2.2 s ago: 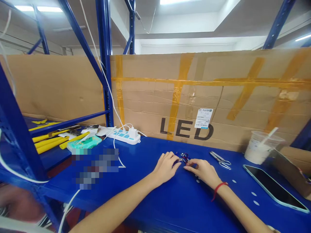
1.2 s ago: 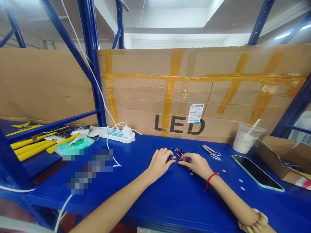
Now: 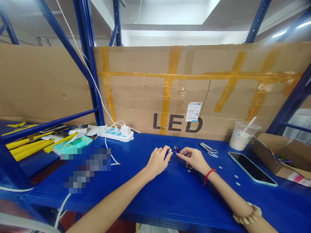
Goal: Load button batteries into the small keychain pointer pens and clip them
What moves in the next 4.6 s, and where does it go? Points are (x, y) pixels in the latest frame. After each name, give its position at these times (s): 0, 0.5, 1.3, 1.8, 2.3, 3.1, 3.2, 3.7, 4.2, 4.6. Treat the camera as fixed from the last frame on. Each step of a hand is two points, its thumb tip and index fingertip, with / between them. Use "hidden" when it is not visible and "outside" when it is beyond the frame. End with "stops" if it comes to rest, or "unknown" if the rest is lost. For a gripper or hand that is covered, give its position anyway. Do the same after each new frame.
blue keychain pointer pen: (169, 151) (165, 153) (163, 149) (166, 148) (165, 151) (166, 157) (166, 156) (167, 154) (166, 153) (166, 156)
silver button battery: hidden (173, 147) (170, 144) (170, 145) (168, 149) (169, 156) (169, 155) (169, 154) (169, 153) (170, 157)
left hand: (171, 152)/(170, 152) (168, 152)/(166, 152) (163, 149)/(165, 152) (165, 149)/(169, 150) (166, 152)/(168, 152) (167, 159)/(166, 159) (167, 158)/(166, 158) (167, 154)/(171, 153) (168, 153)/(171, 155) (168, 157)/(171, 159)
right hand: (177, 154)/(180, 155) (173, 148)/(172, 145) (172, 143)/(169, 141) (172, 144)/(170, 147) (169, 147)/(169, 150) (169, 154)/(172, 158) (169, 153)/(172, 158) (169, 153)/(172, 159) (171, 151)/(171, 154) (170, 155)/(171, 158)

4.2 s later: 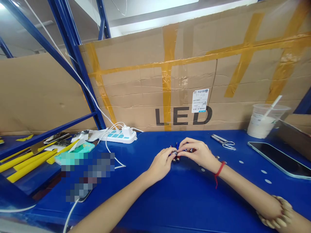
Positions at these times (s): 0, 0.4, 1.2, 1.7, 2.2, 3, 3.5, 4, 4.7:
blue keychain pointer pen: (173, 153) (173, 157) (171, 155) (167, 146) (165, 145) (160, 146) (156, 146) (158, 146) (149, 142)
left hand: (175, 153)/(179, 154) (176, 158)/(179, 159) (175, 154)/(175, 156) (170, 145)/(170, 150) (167, 140)/(169, 149) (166, 140)/(167, 147) (161, 142)/(162, 142) (163, 142)/(168, 141) (150, 140)/(154, 137)
right hand: (178, 151)/(178, 153) (178, 155)/(180, 158) (176, 152)/(177, 154) (187, 145)/(188, 145) (182, 152)/(182, 146) (200, 142)/(204, 144) (196, 141)/(194, 141) (171, 136)/(168, 136) (160, 135)/(159, 135)

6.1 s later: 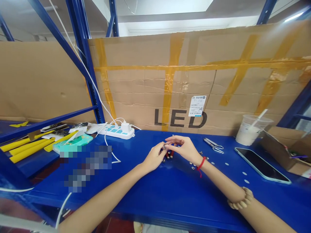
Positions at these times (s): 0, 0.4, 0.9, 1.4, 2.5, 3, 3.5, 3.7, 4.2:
blue keychain pointer pen: (162, 148) (162, 149) (159, 144) (161, 148) (167, 156) (167, 153) stops
silver button battery: hidden hidden hidden hidden (181, 161) (169, 151) hidden hidden hidden
left hand: (167, 147)/(168, 151) (168, 148)/(168, 152) (165, 142)/(165, 149) (168, 145)/(169, 150) (175, 153)/(176, 159) (173, 152)/(172, 160) (170, 152)/(171, 157) (170, 152)/(172, 155) (167, 156)/(173, 159)
right hand: (166, 146)/(165, 141) (166, 145)/(165, 139) (182, 135)/(180, 135) (180, 140)/(177, 141) (180, 161)/(182, 161) (171, 149)/(170, 150) (175, 145)/(172, 142) (179, 141)/(177, 137) (183, 139)/(178, 136)

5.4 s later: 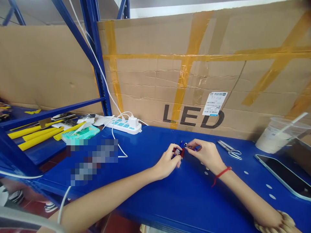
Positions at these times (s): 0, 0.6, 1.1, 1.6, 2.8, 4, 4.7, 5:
blue keychain pointer pen: (176, 153) (179, 150) (180, 152) (180, 152) (182, 159) (179, 155) stops
silver button battery: (186, 147) (184, 148) (184, 152) (184, 151) (187, 158) (187, 155) stops
left hand: (179, 156)/(182, 151) (181, 151)/(183, 155) (181, 153)/(186, 155) (181, 152)/(185, 154) (184, 160)/(186, 160) (184, 156)/(186, 157) (183, 158)/(186, 158) (184, 157)/(187, 155)
right hand: (188, 148)/(187, 146) (186, 148)/(183, 144) (185, 153)/(184, 151) (187, 152)/(181, 148) (187, 158)/(187, 168) (190, 154)/(188, 155) (186, 155)/(188, 159) (185, 153)/(190, 162)

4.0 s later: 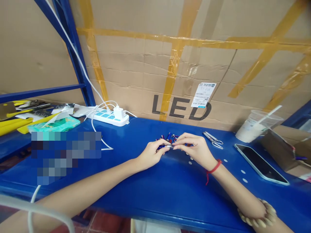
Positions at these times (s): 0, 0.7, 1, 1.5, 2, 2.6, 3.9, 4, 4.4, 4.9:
blue keychain pointer pen: (164, 147) (163, 148) (163, 148) (164, 145) (163, 149) (162, 149) (162, 144) (160, 143) stops
left hand: (169, 147)/(171, 148) (168, 150)/(171, 149) (169, 149)/(173, 146) (167, 144)/(171, 143) (170, 149)/(173, 149) (169, 151)/(169, 152) (168, 144)/(170, 143) (167, 141)/(168, 141) (166, 141)/(165, 137) (165, 142)/(165, 138)
right hand: (174, 145)/(173, 146) (171, 146)/(173, 151) (170, 145)/(174, 153) (174, 144)/(171, 143) (176, 146)/(173, 148) (169, 148)/(174, 152) (173, 139)/(173, 144) (177, 134)/(175, 138) (185, 139)/(184, 139) (188, 152)/(186, 148)

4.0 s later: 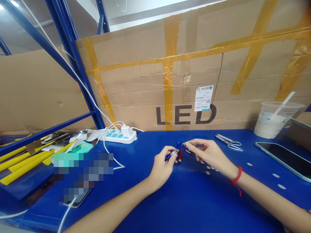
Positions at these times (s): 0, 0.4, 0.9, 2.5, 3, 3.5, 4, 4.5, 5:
blue keychain pointer pen: (170, 155) (167, 154) (168, 154) hidden (157, 146) (158, 147) (167, 152) (162, 152) (167, 153)
right hand: (185, 144)/(184, 148) (195, 147)/(195, 147) (202, 161)/(200, 156) unknown

